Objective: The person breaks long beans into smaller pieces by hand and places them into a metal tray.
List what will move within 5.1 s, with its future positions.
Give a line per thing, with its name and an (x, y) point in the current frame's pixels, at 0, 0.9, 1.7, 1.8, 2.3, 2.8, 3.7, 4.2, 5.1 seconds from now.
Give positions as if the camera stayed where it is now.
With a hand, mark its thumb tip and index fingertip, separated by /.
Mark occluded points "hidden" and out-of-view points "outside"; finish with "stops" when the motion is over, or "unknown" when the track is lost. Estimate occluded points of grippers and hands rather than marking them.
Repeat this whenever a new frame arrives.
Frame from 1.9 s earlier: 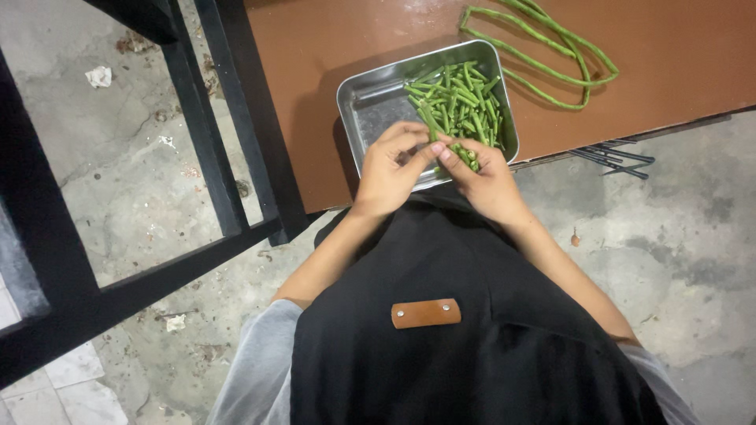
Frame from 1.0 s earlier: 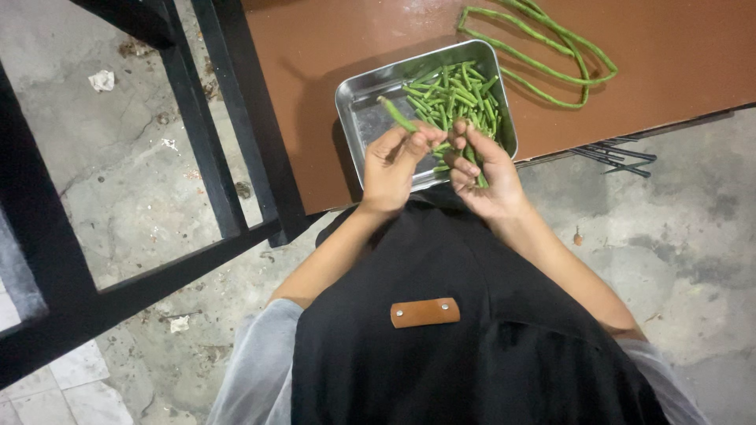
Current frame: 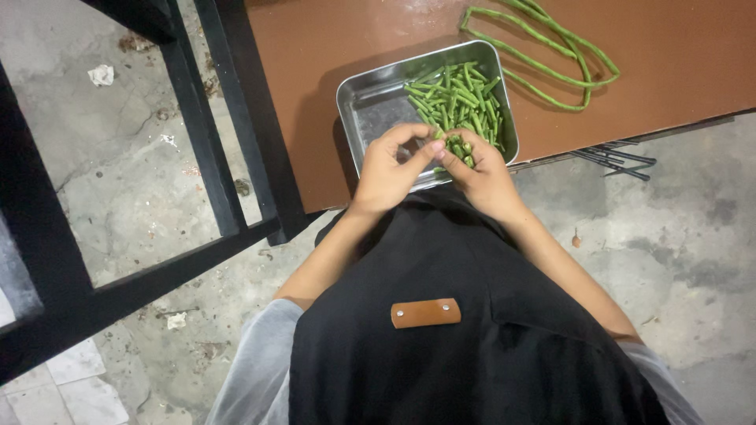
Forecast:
short green bean length: (439, 135) (414, 126) (444, 137) (444, 138) (453, 150) hidden hidden hidden hidden
handful of snapped bean pieces: (463, 153) (467, 164) (466, 149) (467, 151) (478, 154) (510, 120) hidden hidden hidden
long green bean with a kink: (558, 74) (558, 74) (558, 74) (558, 74) (558, 74) (558, 74) (558, 74) (558, 74) (706, 10)
left hand: (441, 149)/(436, 136) (421, 131)/(428, 125) (435, 139)/(436, 131) (436, 142)/(437, 132) (450, 152)/(447, 145) (450, 150)/(450, 142) (545, 160)/(536, 154) (477, 211)/(475, 191) (631, 135)/(615, 72)
right hand: (440, 151)/(439, 144) (455, 142)/(448, 154) (444, 149)/(440, 144) (445, 149)/(442, 142) (453, 157)/(449, 153) (518, 100)/(497, 93) (586, 53)/(571, 55) (604, 37)/(613, 18) outside/(711, 3)

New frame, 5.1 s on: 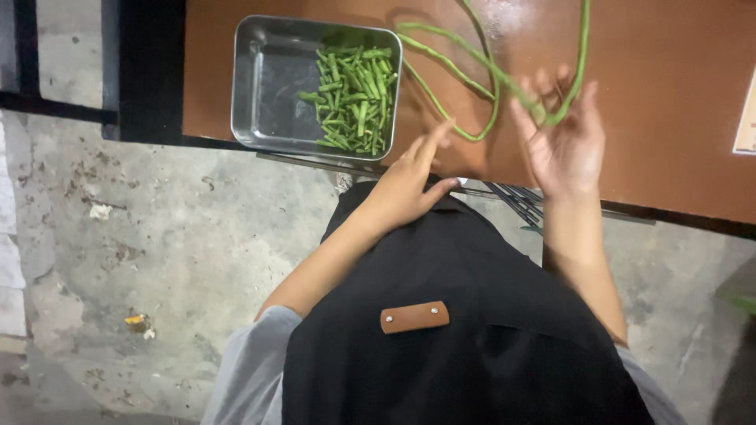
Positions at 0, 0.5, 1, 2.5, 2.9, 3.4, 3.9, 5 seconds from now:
long green bean with a kink: (506, 80) (457, 93) stops
long green bean: (481, 137) (467, 130) (473, 145) (483, 35) (482, 23) (461, 29) (470, 64) (467, 120)
left hand: (454, 186)/(444, 119) (442, 195)/(448, 160) (438, 185)/(448, 137) (408, 133)/(422, 141) (430, 138)/(450, 141) (422, 114)/(442, 118) (411, 118)/(422, 135) (429, 150)/(451, 164)
right hand: (584, 87)/(559, 84) (476, 124)/(476, 108) (469, 161)/(465, 143) (438, 181)/(431, 174) (458, 213)/(458, 203) (433, 171)/(431, 167) (408, 183)/(410, 178) (455, 190)/(444, 179)

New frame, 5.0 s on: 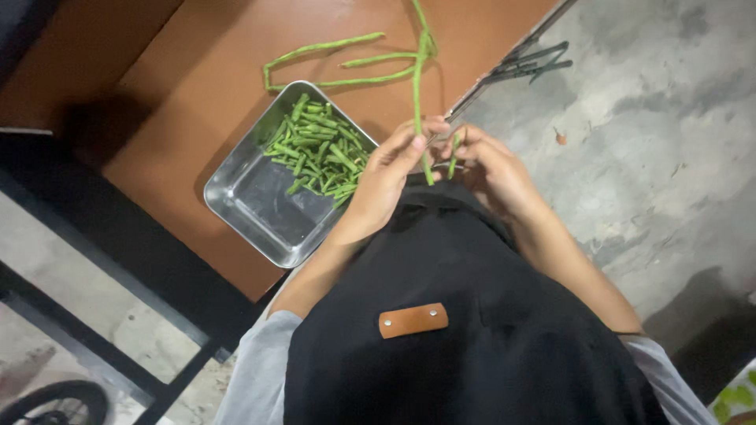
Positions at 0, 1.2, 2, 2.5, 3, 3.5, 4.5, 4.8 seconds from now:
long green bean: (417, 89) (418, 57) (405, 62) (396, 58) (409, 45) (411, 50) (420, 54) (428, 48)
left hand: (416, 138)/(440, 129) (425, 84)/(442, 73) (413, 84)/(420, 67) (405, 84)/(411, 71) (434, 56)/(437, 38) (418, 64)/(430, 54) (436, 71)/(444, 50) (447, 56)/(448, 43)
right hand: (461, 143)/(445, 144) (466, 66)/(463, 86) (455, 87)/(454, 100) (458, 63)/(462, 82) (436, 56)/(436, 72) (455, 79)/(443, 80) (450, 60)/(437, 74) (444, 53)/(452, 76)

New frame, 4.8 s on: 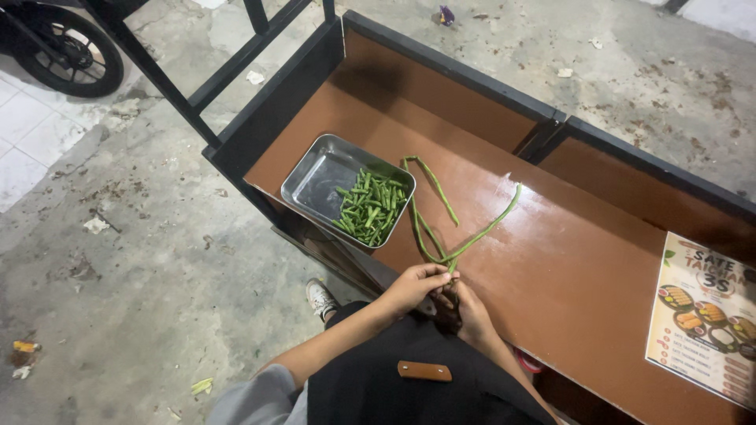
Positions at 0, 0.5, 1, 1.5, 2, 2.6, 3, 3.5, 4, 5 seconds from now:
long green bean: (449, 262) (437, 255) (421, 232) (445, 260) (439, 254) (439, 253) (438, 251) (433, 249) (442, 255) (435, 246)
left hand: (448, 275)/(457, 276) (439, 268)/(448, 271) (411, 242)/(424, 248) (441, 269)/(452, 273) (441, 264)/(455, 263) (442, 274)/(446, 275) (443, 265)/(449, 267) (435, 264)/(443, 259) (443, 264)/(453, 272) (434, 264)/(448, 260)
right hand: (450, 277)/(438, 287) (443, 280)/(433, 290) (452, 285)/(432, 281) (452, 280)/(432, 282) (446, 279)/(435, 285) (448, 287)/(433, 295) (451, 290)/(438, 288) (444, 291)/(438, 299) (456, 288)/(449, 303) (443, 296)/(435, 305)

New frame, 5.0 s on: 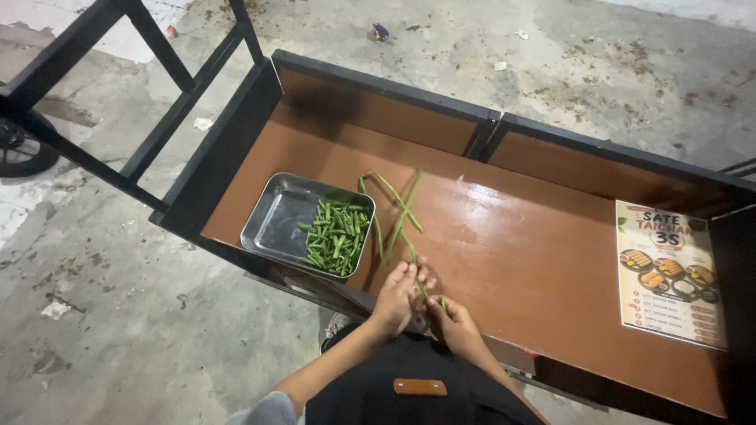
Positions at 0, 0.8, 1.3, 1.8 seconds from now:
long green bean: (413, 254) (415, 257) (423, 250) (409, 237)
left hand: (414, 271)/(427, 265) (412, 269)/(426, 277) (429, 275)/(443, 278) (400, 261)/(408, 272)
right hand: (432, 301)/(426, 311) (448, 295)/(436, 301) (433, 300)/(425, 308) (425, 307)/(419, 311)

